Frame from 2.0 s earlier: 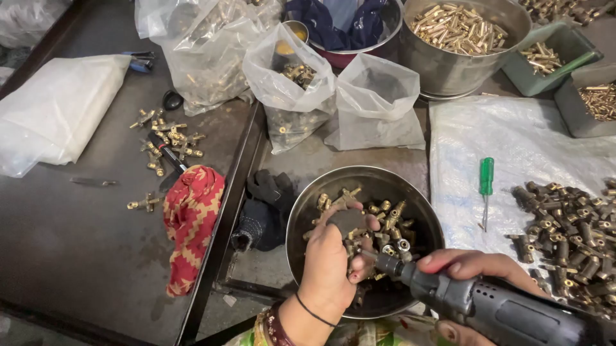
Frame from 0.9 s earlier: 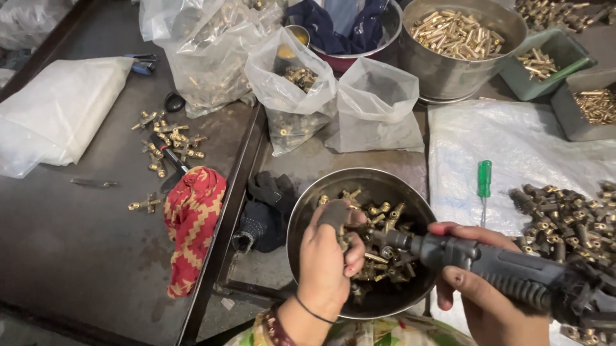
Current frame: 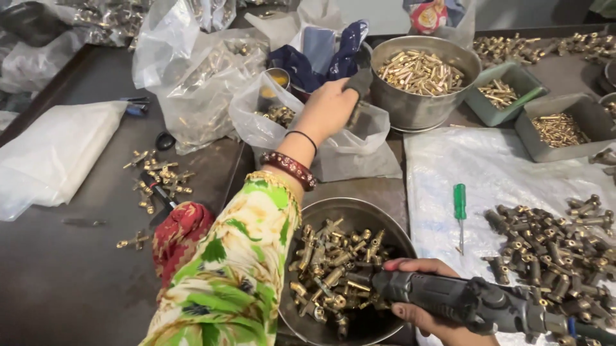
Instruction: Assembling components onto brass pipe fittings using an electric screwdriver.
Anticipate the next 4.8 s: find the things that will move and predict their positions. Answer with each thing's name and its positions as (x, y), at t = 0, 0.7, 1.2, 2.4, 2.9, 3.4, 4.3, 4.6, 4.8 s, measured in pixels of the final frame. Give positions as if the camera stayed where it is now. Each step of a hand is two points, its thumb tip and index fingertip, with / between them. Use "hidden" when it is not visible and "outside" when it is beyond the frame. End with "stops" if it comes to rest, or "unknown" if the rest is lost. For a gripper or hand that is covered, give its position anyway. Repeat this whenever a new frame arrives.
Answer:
dark grey power screwdriver: (457, 300) (446, 301) (453, 302) (464, 325) (471, 306) (475, 310) (467, 300) (461, 302) (459, 297)
brass pipe fitting: hidden hidden (315, 255) (318, 286) (320, 288) (321, 290) (307, 260) hidden hidden
left hand: (353, 87)/(358, 84) (301, 259)/(305, 249) (300, 271)/(320, 238) (319, 255)/(342, 245) (321, 254)/(345, 241) (323, 257)/(352, 238) (338, 269)/(333, 232) (342, 290)/(330, 291) (351, 217)/(349, 215)
right hand: (398, 311)/(402, 273) (397, 313)/(403, 276) (398, 313)/(403, 276) (410, 334)/(426, 291) (436, 329)/(437, 277) (434, 336)/(434, 281) (405, 309)/(415, 272) (398, 311)/(407, 277) (396, 306)/(405, 272)

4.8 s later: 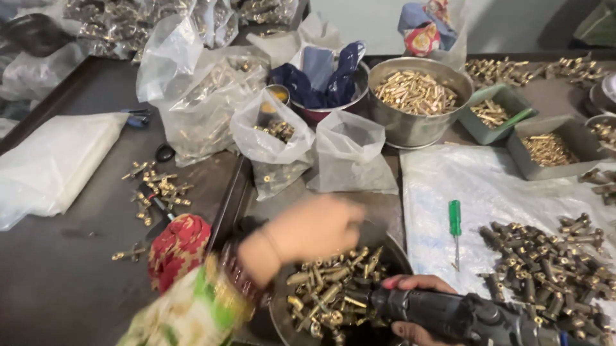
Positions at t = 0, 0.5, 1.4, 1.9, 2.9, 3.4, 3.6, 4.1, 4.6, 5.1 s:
dark grey power screwdriver: (457, 315) (458, 316) (445, 317) (443, 314) (441, 320) outside outside outside (460, 340) (450, 339)
small translucent plastic bag: (351, 154) (359, 167) (346, 183) stops
brass pipe fitting: hidden hidden hidden hidden (276, 238) (323, 298) (322, 295) (323, 290) stops
left hand: (352, 233)/(350, 230) (363, 139)/(356, 144) (311, 224)/(330, 208) (312, 273)/(319, 259) (271, 231)/(291, 217) (320, 260)/(329, 286) (317, 259)/(330, 272) (314, 258)/(328, 259) (316, 268)/(323, 256) (315, 267)/(322, 255)
right hand: (395, 323)/(403, 289) (398, 323)/(405, 288) (395, 333)/(397, 293) (395, 330)/(403, 288) (394, 334)/(397, 293) outside/(449, 315) (479, 338)/(445, 320) (463, 345)/(429, 329) outside/(502, 308) outside/(450, 303)

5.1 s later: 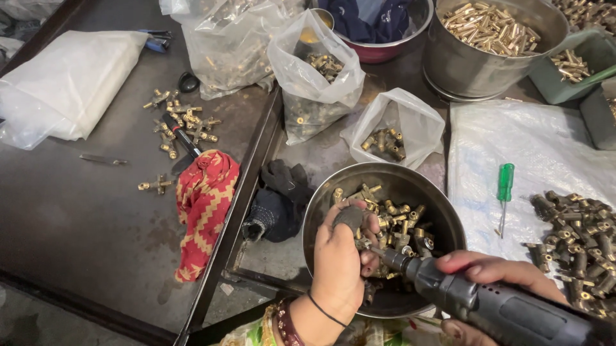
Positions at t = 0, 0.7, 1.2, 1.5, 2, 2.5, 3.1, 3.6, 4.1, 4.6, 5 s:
dark grey power screwdriver: (505, 311) (503, 316) (501, 320) (499, 321) (514, 297) (495, 294) (497, 294) (494, 293) (499, 296) (533, 324) (518, 322)
brass pipe fitting: (362, 242) (363, 243) (369, 244) (369, 244) (340, 227) hidden hidden hidden hidden hidden hidden
brass pipe fitting: hidden hidden hidden hidden hidden hidden hidden (372, 220) (365, 221) (365, 247) (365, 248)
left hand: (353, 219)/(363, 207) (354, 219)/(366, 209) (359, 224)/(370, 210) (360, 227)/(371, 213) (331, 185)/(361, 194) (399, 176)/(392, 170) (352, 264)/(349, 252) (360, 250)/(369, 232) (357, 208)/(379, 204) (361, 207)/(371, 225) (364, 207)/(381, 208)
right hand: (496, 321)/(512, 274) (445, 316)/(466, 276) (445, 323)/(456, 278) (444, 318)/(451, 279) (449, 302)/(468, 258) (439, 305)/(450, 262) (438, 301)/(450, 261) (438, 300)/(450, 259) (440, 300)/(456, 263) (471, 327)/(506, 283) (495, 324)/(486, 288)

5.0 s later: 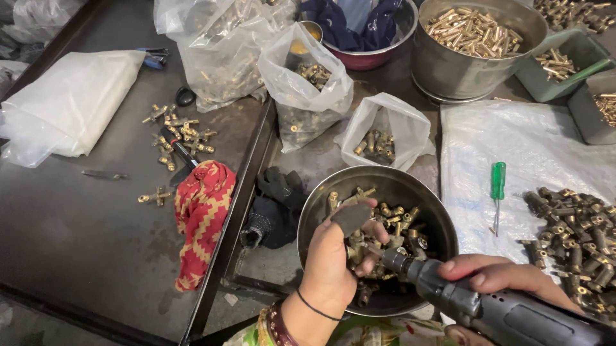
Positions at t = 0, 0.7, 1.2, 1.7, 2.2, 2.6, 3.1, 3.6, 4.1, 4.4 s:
dark grey power screwdriver: (505, 313) (485, 312) (481, 303) (499, 312) (487, 311) (492, 284) (484, 309) (430, 316) (427, 318) (436, 312)
brass pipe fitting: (357, 248) (357, 241) (367, 243) (359, 240) (361, 239) (355, 237) (362, 239) (378, 253) (380, 259) (382, 256)
left hand: (354, 208)/(371, 208) (350, 215)/(356, 206) (355, 220)/(358, 207) (349, 215)/(356, 207) (352, 224)/(357, 206) (342, 214)/(346, 204) (351, 211)/(360, 205) (370, 227)/(378, 216) (377, 240)/(390, 229) (370, 234)/(381, 224)
right hand: (484, 316)/(474, 281) (446, 322)/(451, 279) (464, 303)/(444, 265) (489, 319)/(464, 280) (457, 319)/(456, 274) (438, 294)/(455, 246) (461, 299)/(451, 269) outside/(432, 339) outside/(423, 345) outside/(437, 341)

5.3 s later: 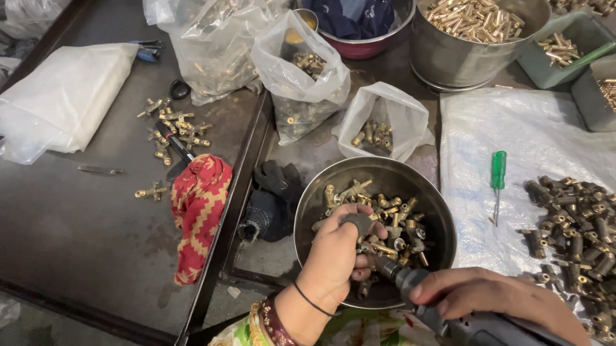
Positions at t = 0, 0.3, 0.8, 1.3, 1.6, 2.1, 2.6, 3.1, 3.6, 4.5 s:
dark grey power screwdriver: (472, 322) (466, 322) (467, 317) (500, 318) (500, 312) (494, 313) (423, 307) (439, 314) (482, 333) (457, 327)
brass pipe fitting: (373, 247) (372, 247) (370, 242) (359, 245) (364, 244) (369, 245) (378, 251) (375, 251) stops
left hand: (360, 219)/(369, 212) (359, 218)/(369, 213) (358, 224)/(365, 207) (350, 215)/(361, 207) (354, 221)/(361, 206) (356, 224)/(364, 208) (367, 236)/(378, 216) (364, 233)/(372, 220) (359, 224)/(365, 215) (355, 225)/(365, 213)
right hand: (478, 332)/(453, 319) (477, 326)/(451, 313) (470, 311)/(440, 292) (510, 309)/(464, 284) (473, 314)/(460, 278) (511, 299)/(457, 285) outside/(443, 341) (474, 330)/(448, 330) (504, 331)/(463, 307) (489, 328)/(457, 305)

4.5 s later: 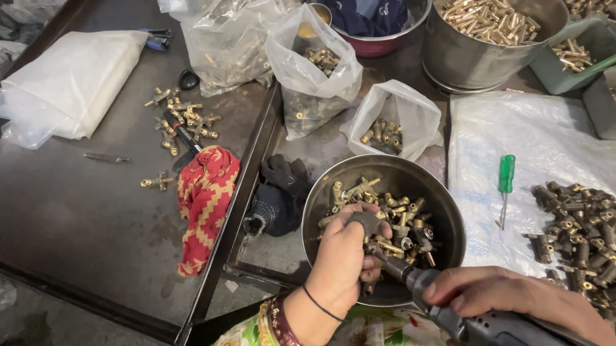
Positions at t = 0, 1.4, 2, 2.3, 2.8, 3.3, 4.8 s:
dark grey power screwdriver: (486, 325) (524, 260) (458, 179) (458, 179) (458, 179) (458, 179) (430, 183)
brass pipe fitting: (379, 246) (351, 240) (380, 265) (407, 279) (428, 261) (410, 259) (405, 231)
left hand: (364, 222)/(374, 210) (346, 204)/(355, 201) (371, 197)/(409, 212) (423, 230)/(442, 241) (417, 248)/(424, 241) (393, 240)/(412, 245) (419, 249)/(410, 180)
right hand: (501, 330)/(468, 306) (469, 274)/(477, 225) (512, 236)/(502, 223) (423, 276)/(415, 262) (443, 257)/(439, 289) (429, 272)/(435, 264) (461, 237)/(488, 147)

